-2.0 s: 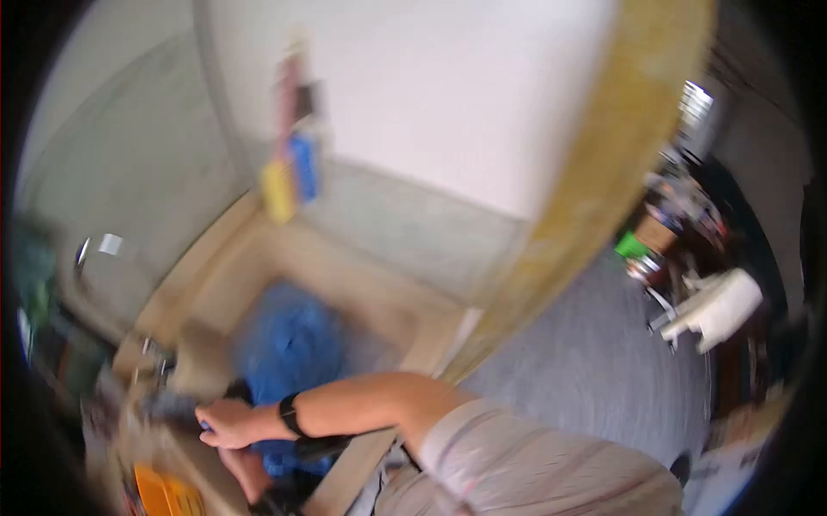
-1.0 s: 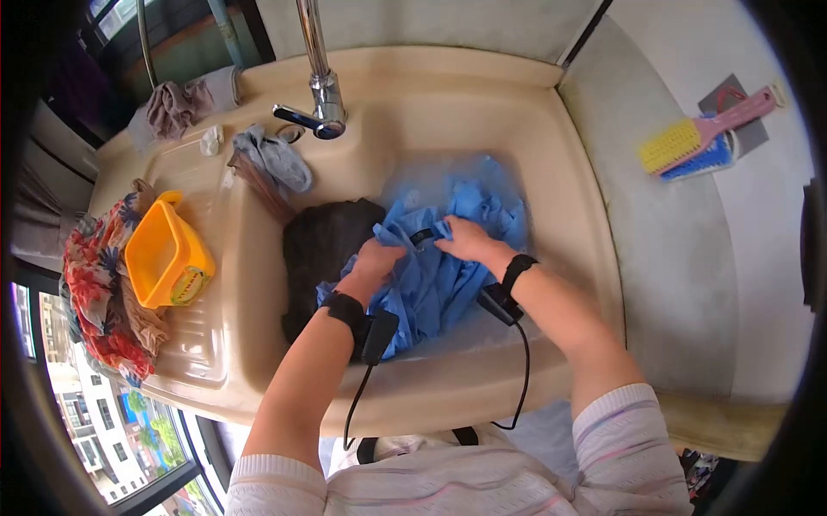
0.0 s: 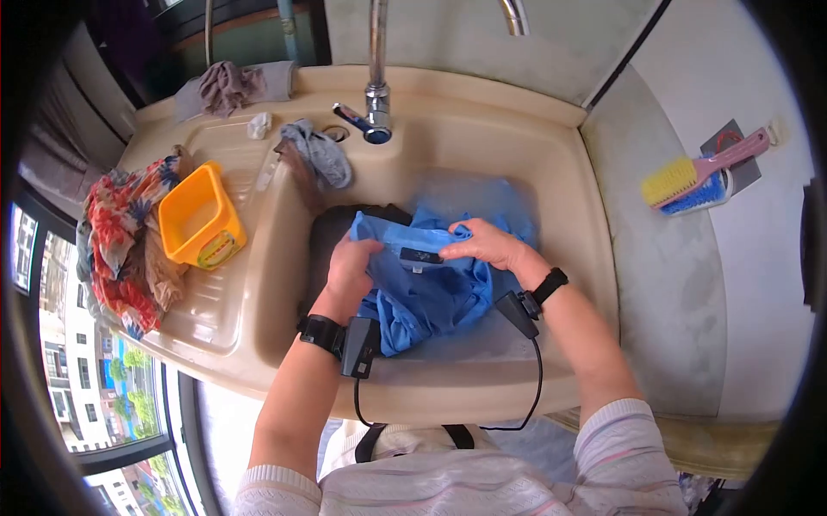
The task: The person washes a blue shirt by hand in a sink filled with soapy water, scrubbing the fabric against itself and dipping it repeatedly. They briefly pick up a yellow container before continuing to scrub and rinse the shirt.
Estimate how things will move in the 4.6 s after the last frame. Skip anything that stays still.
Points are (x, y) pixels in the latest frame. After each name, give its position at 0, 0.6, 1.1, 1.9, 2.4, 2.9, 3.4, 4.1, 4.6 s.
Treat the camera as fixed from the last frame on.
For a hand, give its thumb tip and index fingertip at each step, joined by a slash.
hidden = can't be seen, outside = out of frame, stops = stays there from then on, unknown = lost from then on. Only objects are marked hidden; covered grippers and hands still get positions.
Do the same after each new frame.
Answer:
blue shirt: (429, 281) (436, 263) (416, 281) (426, 268) (421, 284) (435, 282) (429, 287) (423, 271) (417, 286)
left hand: (380, 241)/(382, 229) (362, 237)/(376, 237) (376, 227)/(395, 231) (355, 240)/(372, 242) (389, 234)/(403, 238) (405, 265)/(393, 249) (392, 246)/(398, 250) (408, 235)/(406, 224) (390, 245)/(397, 226)
right hand: (445, 253)/(442, 240) (355, 234)/(371, 241) (385, 215)/(393, 223) (339, 244)/(360, 250) (399, 217)/(408, 233) (446, 266)/(457, 254) (401, 243)/(415, 245) (410, 213)/(412, 206) (415, 239)/(406, 223)

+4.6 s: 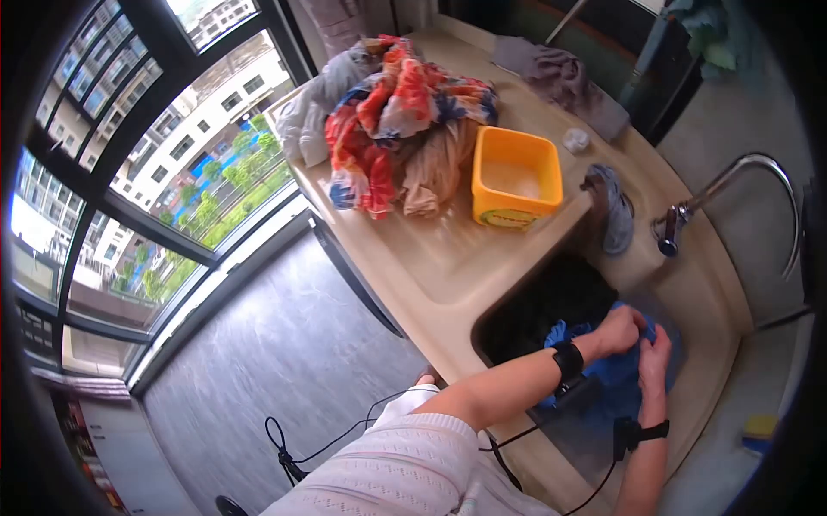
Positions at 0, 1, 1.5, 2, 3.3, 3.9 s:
blue shirt: (618, 372) (609, 365) (611, 371) (610, 360) (635, 394) (706, 373)
left hand: (635, 332)/(643, 322) (625, 296)/(627, 311) (622, 306)/(620, 320) (624, 299)/(626, 308) (664, 376)/(667, 348) (793, 350)/(793, 326)
right hand: (640, 339)/(642, 322) (629, 308)/(628, 311) (629, 299)/(627, 309) (634, 315)/(630, 313) (684, 333)/(674, 345) (690, 386)/(694, 368)

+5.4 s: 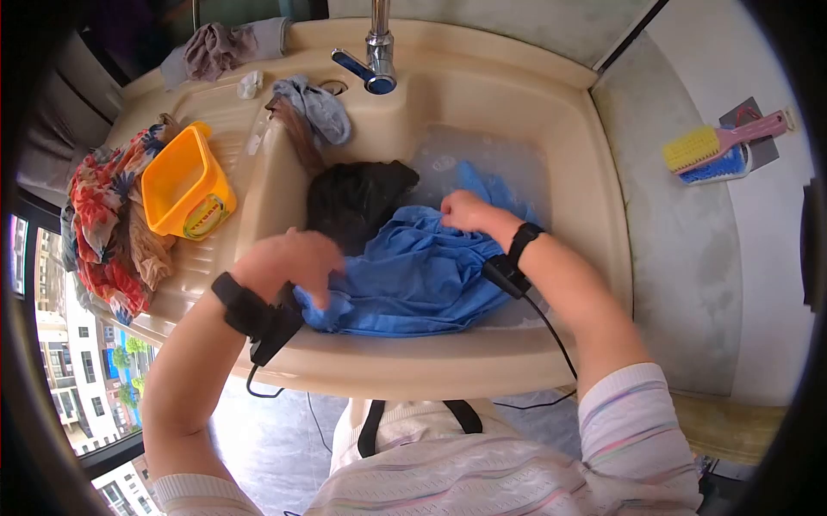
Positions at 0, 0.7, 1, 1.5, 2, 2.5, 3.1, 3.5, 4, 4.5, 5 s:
blue shirt: (413, 271) (415, 275) (410, 284) (418, 282) (414, 278) (421, 270) (407, 264) (418, 262) (426, 266) (417, 269) (429, 247)
left hand: (315, 293)/(333, 274) (346, 296)/(353, 287) (356, 278)/(351, 281) (337, 258)/(336, 251) (353, 269)/(351, 260) (345, 249)/(347, 245) (363, 257)/(365, 254) (370, 291)/(373, 287) (371, 290)/(373, 287) (346, 266)/(342, 270) (347, 320)/(342, 316)
right hand: (444, 219)/(444, 213) (436, 190)/(433, 176) (462, 252)/(458, 241) (500, 251)/(497, 241) (491, 255)/(491, 254) (483, 219)/(483, 216) (441, 310)/(445, 304) (456, 314)/(458, 314) (502, 287)/(498, 284) (515, 261)/(512, 255) (503, 149)/(505, 152)

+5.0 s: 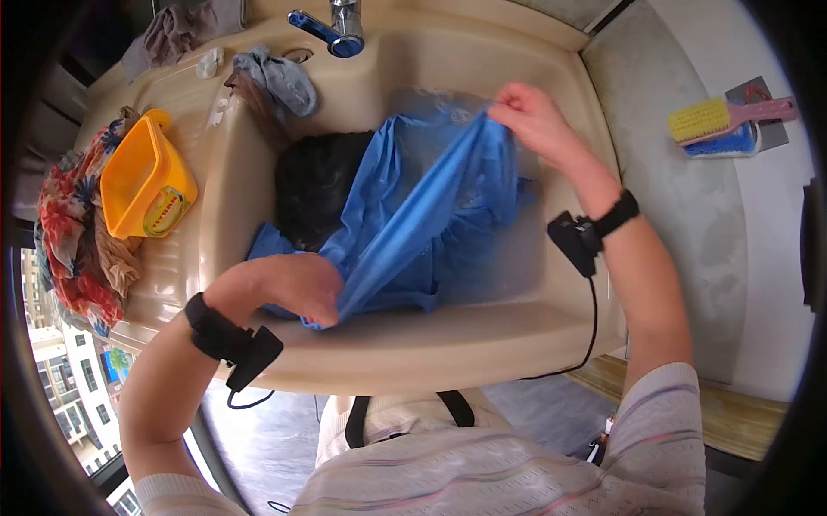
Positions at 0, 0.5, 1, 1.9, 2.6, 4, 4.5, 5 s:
blue shirt: (407, 226) (398, 228) (412, 229) (364, 244) (351, 232) (357, 237) (358, 239) (348, 265)
left hand: (321, 313)/(316, 308) (380, 211)/(355, 189) (409, 210)/(405, 207) (340, 181)/(334, 180) (281, 196)/(286, 191) (297, 216)/(300, 207) (300, 189)/(303, 180) (304, 185)/(319, 195)
right hand: (489, 112)/(491, 115) (410, 190)/(419, 193) (414, 155)/(418, 175) (367, 191)/(350, 178) (395, 139)/(403, 144) (386, 134)/(391, 127) (345, 161)/(344, 150) (322, 208)/(316, 194)

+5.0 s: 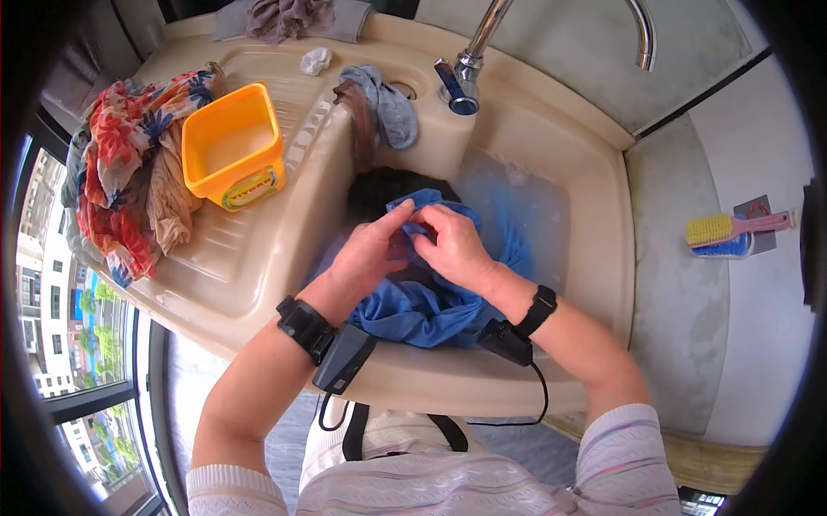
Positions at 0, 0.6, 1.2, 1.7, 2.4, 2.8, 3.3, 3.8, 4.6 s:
blue shirt: (426, 294) (420, 281) (408, 288) (416, 277) (421, 268) (418, 274) (404, 273) (407, 279) (417, 262)
left hand: (405, 214)/(413, 227) (407, 239)/(415, 215) (401, 209)/(411, 204) (397, 245)/(410, 215) (385, 227)/(394, 216) (368, 205)/(394, 200) (352, 192)/(376, 188) (352, 190)/(380, 184) (356, 174)/(387, 177)
right hand: (416, 239)/(414, 226) (325, 180)/(297, 132) (225, 185)/(223, 168) (409, 215)/(408, 213) (426, 211)/(422, 209) (405, 209)/(401, 203) (410, 245)/(409, 237) (418, 255)/(420, 248) (437, 194)/(431, 189)

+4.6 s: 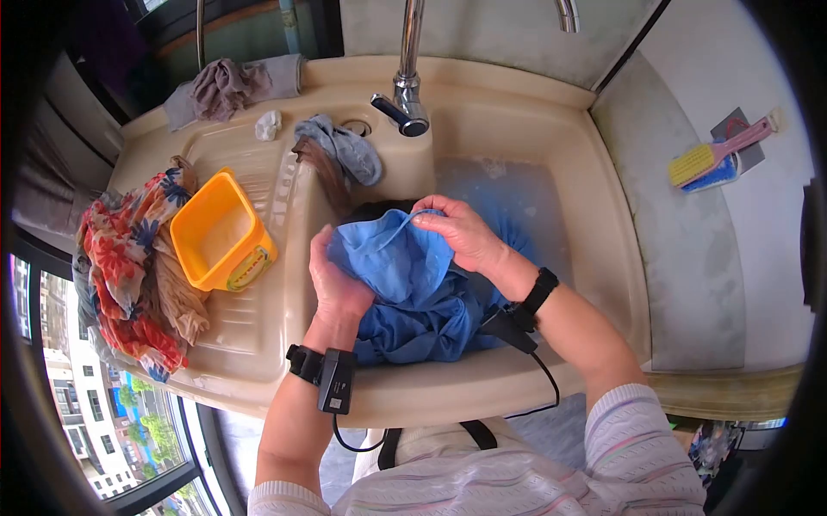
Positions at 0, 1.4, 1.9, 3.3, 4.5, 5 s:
blue shirt: (413, 290) (504, 312) (443, 333) (478, 331) (499, 307) (498, 295)
left hand: (334, 228)/(363, 222) (488, 241)/(500, 243) (491, 250)/(497, 247) (450, 231)/(467, 228) (513, 235)/(515, 246) (493, 246)/(489, 237)
right hand: (412, 223)/(406, 220) (538, 258)/(535, 254) (504, 259)/(502, 264) (461, 250)/(467, 250) (511, 225)/(512, 239) (543, 250)/(533, 246)

